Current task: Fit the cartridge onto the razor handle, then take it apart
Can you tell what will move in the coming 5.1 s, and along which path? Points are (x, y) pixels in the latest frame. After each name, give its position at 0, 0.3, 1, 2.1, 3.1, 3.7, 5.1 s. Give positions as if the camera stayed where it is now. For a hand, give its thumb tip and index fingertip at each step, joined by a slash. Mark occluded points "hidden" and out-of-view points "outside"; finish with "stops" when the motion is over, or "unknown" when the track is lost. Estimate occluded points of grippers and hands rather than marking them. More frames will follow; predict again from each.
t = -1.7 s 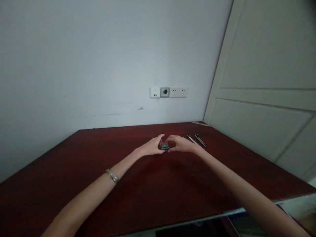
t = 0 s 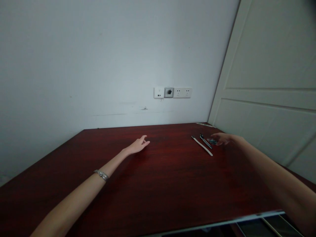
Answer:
black and silver razor handle: (206, 142) (206, 142) (206, 142) (206, 142) (203, 139) (158, 128) (144, 141)
black and teal razor cartridge: (201, 136) (201, 136) (201, 136) (201, 136) (199, 134) (155, 121) (142, 132)
left hand: (149, 142)/(148, 137) (142, 142)/(140, 139) (138, 149)/(137, 145) (137, 141)/(138, 140) (144, 135)/(146, 138) (160, 129)/(159, 130) (144, 137)/(142, 142)

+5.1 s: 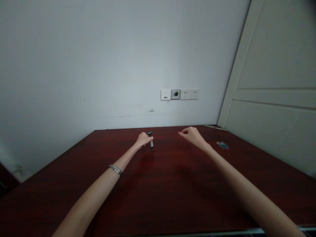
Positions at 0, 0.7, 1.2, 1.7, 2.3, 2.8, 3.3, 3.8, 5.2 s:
black and silver razor handle: (152, 142) (145, 150) stops
clear case of teal razor cartridges: (223, 145) (222, 144) (222, 144) (222, 144) (222, 144) (185, 137) (158, 146) stops
black and teal razor cartridge: (150, 133) (146, 141) stops
left hand: (152, 138)/(150, 143) (147, 147)/(143, 151) (146, 148)/(143, 151) (146, 149)/(143, 151) (141, 137)/(140, 143) (140, 138)/(139, 143) (144, 143)/(142, 147) stops

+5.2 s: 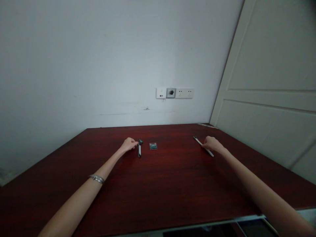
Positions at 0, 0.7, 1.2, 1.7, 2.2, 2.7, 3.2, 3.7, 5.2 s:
black and silver razor handle: (140, 149) (140, 149) (140, 149) (140, 149) (139, 150) (139, 150) (149, 142) (154, 144) (154, 149)
white toothbrush: (204, 146) (175, 143) (162, 149) (161, 150) (160, 153) stops
black and teal razor cartridge: (141, 142) (141, 142) (141, 142) (141, 142) (139, 142) (140, 142) (150, 132) (154, 131) (151, 138)
left hand: (138, 142)/(136, 147) (139, 143)/(136, 148) (137, 144)/(135, 149) (137, 144)/(136, 149) (141, 149)/(137, 150) (139, 150)/(137, 151) (149, 142)/(146, 146) (153, 144)/(151, 148) (147, 131)/(157, 134)
right hand: (203, 147)/(205, 148) (174, 143)/(175, 145) (163, 149)/(163, 151) (160, 148)/(162, 149) (164, 146)/(165, 149) (164, 144)/(163, 147) (153, 140)/(151, 141) (154, 139)/(152, 140) (152, 140)/(152, 149)

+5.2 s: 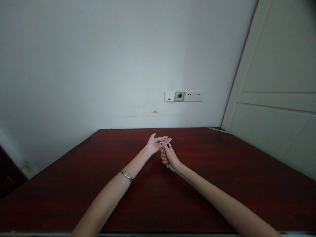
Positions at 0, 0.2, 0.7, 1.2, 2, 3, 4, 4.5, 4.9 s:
black and silver razor handle: (164, 151) (164, 152) (165, 152) (168, 149) (167, 149) (166, 140) (158, 142) stops
white toothbrush: (170, 146) (170, 146) (170, 146) (170, 146) (170, 146) (170, 146) (173, 152) (174, 139) (170, 131)
black and teal razor cartridge: (161, 141) (161, 141) (161, 142) (152, 143) hidden hidden hidden hidden hidden
left hand: (157, 134)/(167, 137) (157, 134)/(167, 137) (157, 135)/(168, 138) (152, 137)/(159, 139) (149, 137)/(150, 140) (160, 139)/(160, 139) (161, 143)/(161, 142) (161, 144)/(161, 143) (159, 145)/(158, 145)
right hand: (162, 142)/(162, 152) (163, 142)/(163, 151) (163, 143)/(163, 152) (167, 139)/(166, 148) (166, 140)/(165, 150) (165, 135)/(164, 136) (171, 150)/(173, 146) (177, 141)/(174, 136) (178, 136)/(172, 130)

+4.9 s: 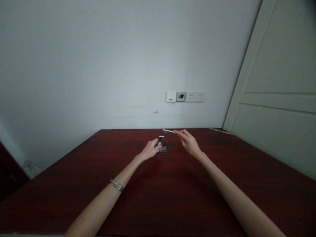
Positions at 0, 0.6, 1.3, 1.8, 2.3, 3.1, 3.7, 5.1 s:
white toothbrush: (176, 133) (175, 135) (171, 137) (171, 137) (173, 136) (172, 137) (176, 136) (174, 134)
right hand: (181, 137)/(174, 131) (181, 138)/(173, 133) (179, 140)/(170, 136) (179, 139)/(169, 136) (181, 139)/(171, 135) (181, 139)/(171, 136) (182, 139)/(174, 135) (177, 137)/(172, 132)

